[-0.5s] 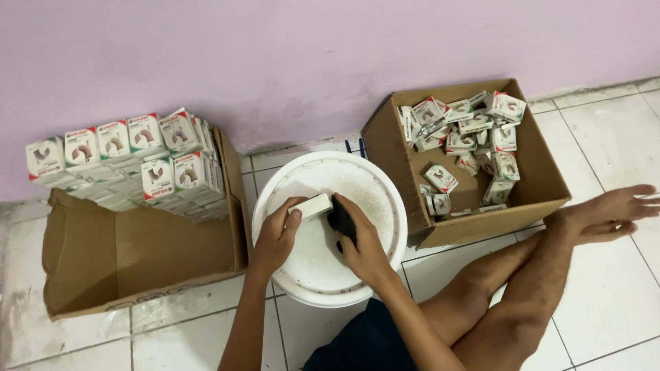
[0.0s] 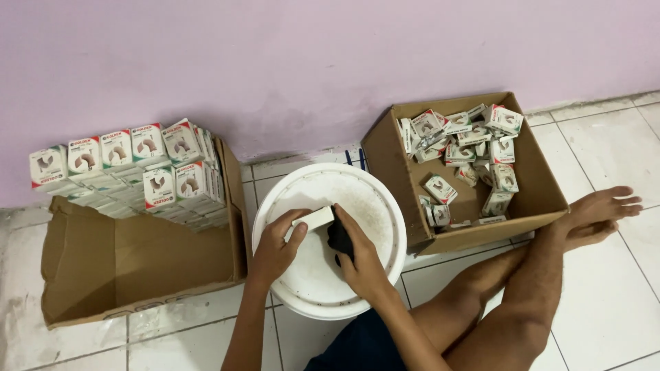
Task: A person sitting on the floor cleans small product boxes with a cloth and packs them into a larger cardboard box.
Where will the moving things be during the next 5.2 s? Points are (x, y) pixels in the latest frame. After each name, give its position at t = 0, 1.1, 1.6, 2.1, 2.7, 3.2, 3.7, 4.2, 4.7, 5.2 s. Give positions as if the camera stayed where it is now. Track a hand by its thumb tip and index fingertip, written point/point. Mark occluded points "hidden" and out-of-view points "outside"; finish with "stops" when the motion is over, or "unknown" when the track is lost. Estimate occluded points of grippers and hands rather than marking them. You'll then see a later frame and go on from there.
small white product box: (315, 218) (315, 221) (318, 221) (317, 221) (312, 218) (328, 215) (331, 225) stops
black cloth: (339, 236) (342, 239) (346, 241) (336, 246) (336, 239) (356, 233) (358, 239) (352, 236) (356, 239) (359, 240)
left hand: (305, 227)/(310, 217) (311, 228)/(312, 217) (308, 221)/(316, 214) (303, 219)/(314, 214) (296, 219)/(312, 215) (318, 216)/(329, 213) (319, 220)/(332, 218) stops
right hand: (345, 260)/(336, 211) (348, 252)/(339, 209) (350, 259)/(341, 210) (338, 266)/(342, 213) (337, 255)/(334, 209) (352, 242)/(350, 209) (350, 244)/(351, 214) stops

